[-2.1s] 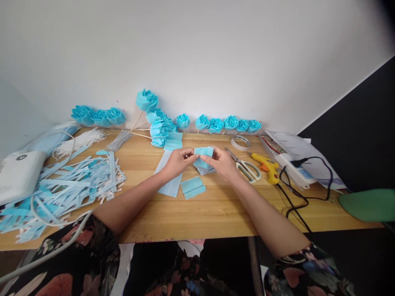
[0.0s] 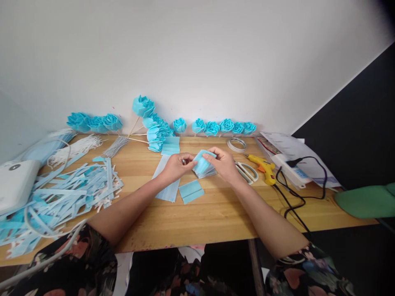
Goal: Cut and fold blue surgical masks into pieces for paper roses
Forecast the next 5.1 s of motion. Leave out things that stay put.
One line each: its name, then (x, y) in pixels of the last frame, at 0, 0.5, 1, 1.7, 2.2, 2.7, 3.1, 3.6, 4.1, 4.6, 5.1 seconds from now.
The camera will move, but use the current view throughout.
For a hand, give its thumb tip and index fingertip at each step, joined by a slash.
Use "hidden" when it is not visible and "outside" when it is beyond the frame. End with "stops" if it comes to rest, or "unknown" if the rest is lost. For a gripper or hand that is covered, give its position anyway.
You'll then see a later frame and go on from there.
folded blue mask piece with white inner side: (203, 162) (199, 158) (195, 153) (194, 154) (195, 156) (190, 154) (188, 155) (183, 149) (180, 146) (179, 146) (188, 153)
white-handled scissors: (244, 171) (244, 171) (244, 171) (244, 171) (244, 171) (244, 171) (238, 166) (233, 157) (215, 168) (212, 169) (208, 167)
left hand: (199, 162)/(196, 165) (196, 155)/(192, 157) (196, 154)/(193, 154) (195, 154)/(190, 157) (199, 158)/(198, 157) (193, 154)/(193, 152) (192, 153)/(191, 152) (184, 148)/(182, 147) (180, 145)/(177, 145) (179, 144)/(177, 144) (190, 151)/(189, 152)

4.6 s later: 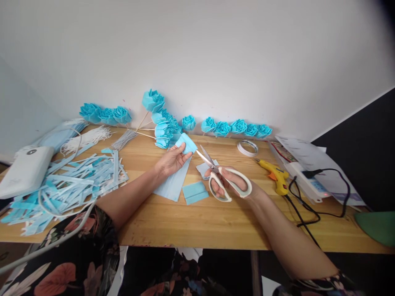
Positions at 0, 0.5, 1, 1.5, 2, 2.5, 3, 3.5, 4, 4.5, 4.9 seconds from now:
folded blue mask piece with white inner side: (186, 145) (195, 153) (195, 151) (194, 150) (189, 149) (195, 155) (195, 154) (193, 154) (196, 157) stops
left hand: (187, 143)/(184, 142) (197, 151)/(196, 152) (197, 149)/(196, 150) (196, 149)/(197, 148) (193, 146)/(193, 148) (200, 154)/(200, 156) (199, 152)/(201, 153) (197, 149)/(198, 153) (202, 155)/(203, 160) stops
right hand: (220, 169)/(205, 176) (219, 168)/(203, 172) (221, 165)/(204, 171) (219, 166)/(205, 171) (220, 169)/(202, 167) (219, 168)/(200, 160) (219, 168)/(204, 153) (219, 168)/(201, 156) (219, 169)/(201, 155) (218, 168)/(204, 152) (216, 168)/(204, 152)

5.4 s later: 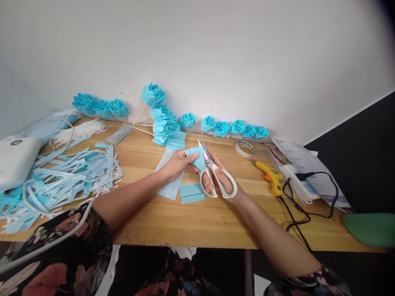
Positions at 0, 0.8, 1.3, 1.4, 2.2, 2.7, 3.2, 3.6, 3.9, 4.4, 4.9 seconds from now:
folded blue mask piece with white inner side: (196, 157) (194, 155) (196, 161) (198, 163) (210, 153) (207, 163) (200, 167) (200, 169) (202, 171) stops
white-handled scissors: (212, 171) (232, 161) (242, 159) stops
left hand: (202, 154)/(202, 160) (198, 151)/(197, 156) (203, 156)/(195, 163) (205, 157)/(197, 163) (201, 150)/(196, 159) (208, 161)/(206, 167) (204, 162)/(201, 166) (206, 169)/(198, 174) (204, 161)/(194, 171) (202, 161)/(194, 171) (202, 162)/(196, 176)
right hand: (217, 167)/(205, 150) (224, 162)/(227, 149) (221, 158)/(215, 149) (216, 159)/(208, 151) (215, 152)/(214, 150) (217, 160)/(207, 157) (211, 162)/(197, 163) (209, 159)/(204, 149) (204, 163)/(200, 155) (213, 162)/(211, 164) (205, 162)/(205, 164)

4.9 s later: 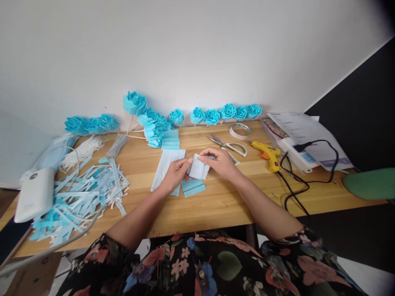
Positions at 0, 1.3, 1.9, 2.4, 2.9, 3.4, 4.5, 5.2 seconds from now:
folded blue mask piece with white inner side: (199, 168) (195, 166) (206, 150) (219, 150) hidden hidden hidden hidden
stack of pale blue mask pieces: (205, 162) (205, 162) (205, 162) (205, 162) (205, 162) (204, 161) (193, 158) (192, 161)
left hand: (195, 159)/(193, 171) (193, 159)/(186, 169) (193, 159)/(194, 167) (209, 189)/(211, 174) (206, 189)/(210, 178) (199, 167)/(197, 160) (193, 164)/(191, 156) (193, 163)/(190, 158)
right hand: (198, 157)/(199, 159) (199, 158)/(198, 161) (213, 145)/(212, 146) (221, 142)/(220, 143) (207, 157)/(203, 156) (205, 159)/(203, 158) (201, 162)/(195, 147) (202, 160)/(201, 161)

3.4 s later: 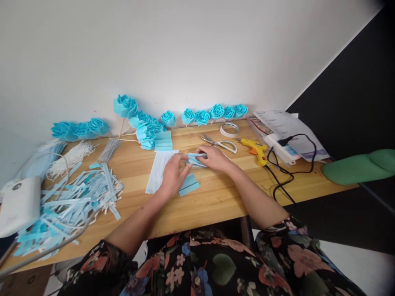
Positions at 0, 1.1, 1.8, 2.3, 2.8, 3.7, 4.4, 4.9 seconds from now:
stack of pale blue mask pieces: (197, 160) (186, 157) (185, 160) (185, 160) (188, 161) stops
left hand: (192, 165)/(190, 160) (187, 163)/(184, 156) (187, 163)/(183, 158) (186, 162)/(183, 159) (188, 165)/(186, 157) (190, 164)/(189, 161) (189, 162)/(187, 162) (179, 155)/(183, 165)
right hand: (198, 158)/(196, 157) (194, 161)/(188, 147) (195, 159)/(195, 160) (195, 163)/(190, 153) (193, 164)/(189, 159) (192, 160)/(189, 157) (190, 160)/(190, 157) (191, 160)/(193, 161)

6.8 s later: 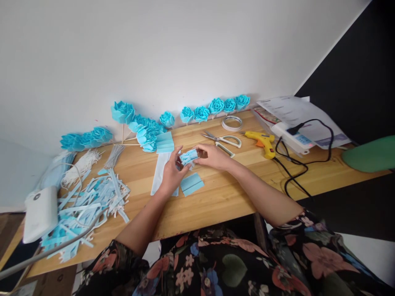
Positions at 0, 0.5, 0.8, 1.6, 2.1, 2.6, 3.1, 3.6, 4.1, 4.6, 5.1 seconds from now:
stack of pale blue mask pieces: (189, 157) (188, 157) (185, 160) (186, 159) (187, 159) (190, 157) (200, 163) (197, 160) stops
turquoise pleated mask piece: (191, 184) (191, 184) (191, 184) (191, 184) (191, 184) (191, 184) (191, 184) (191, 184) (191, 185) (191, 161) (194, 162)
left hand: (190, 164)/(182, 146) (188, 162)/(183, 147) (188, 163)/(182, 147) (184, 161)/(183, 150) (189, 163)/(185, 153) (192, 164)/(188, 167) (189, 162)/(191, 163) (199, 177)/(205, 171) (190, 168)/(200, 162) (180, 155)/(191, 155) (191, 162)/(186, 168)
right hand: (195, 161)/(193, 154) (192, 161)/(192, 159) (193, 163)/(193, 159) (191, 162)/(198, 161) (193, 162)/(198, 161) (195, 154)/(195, 155) (200, 158)/(199, 159) (200, 151)/(197, 149) (198, 184)/(195, 184) (196, 165)/(196, 166) (195, 151)/(192, 158)

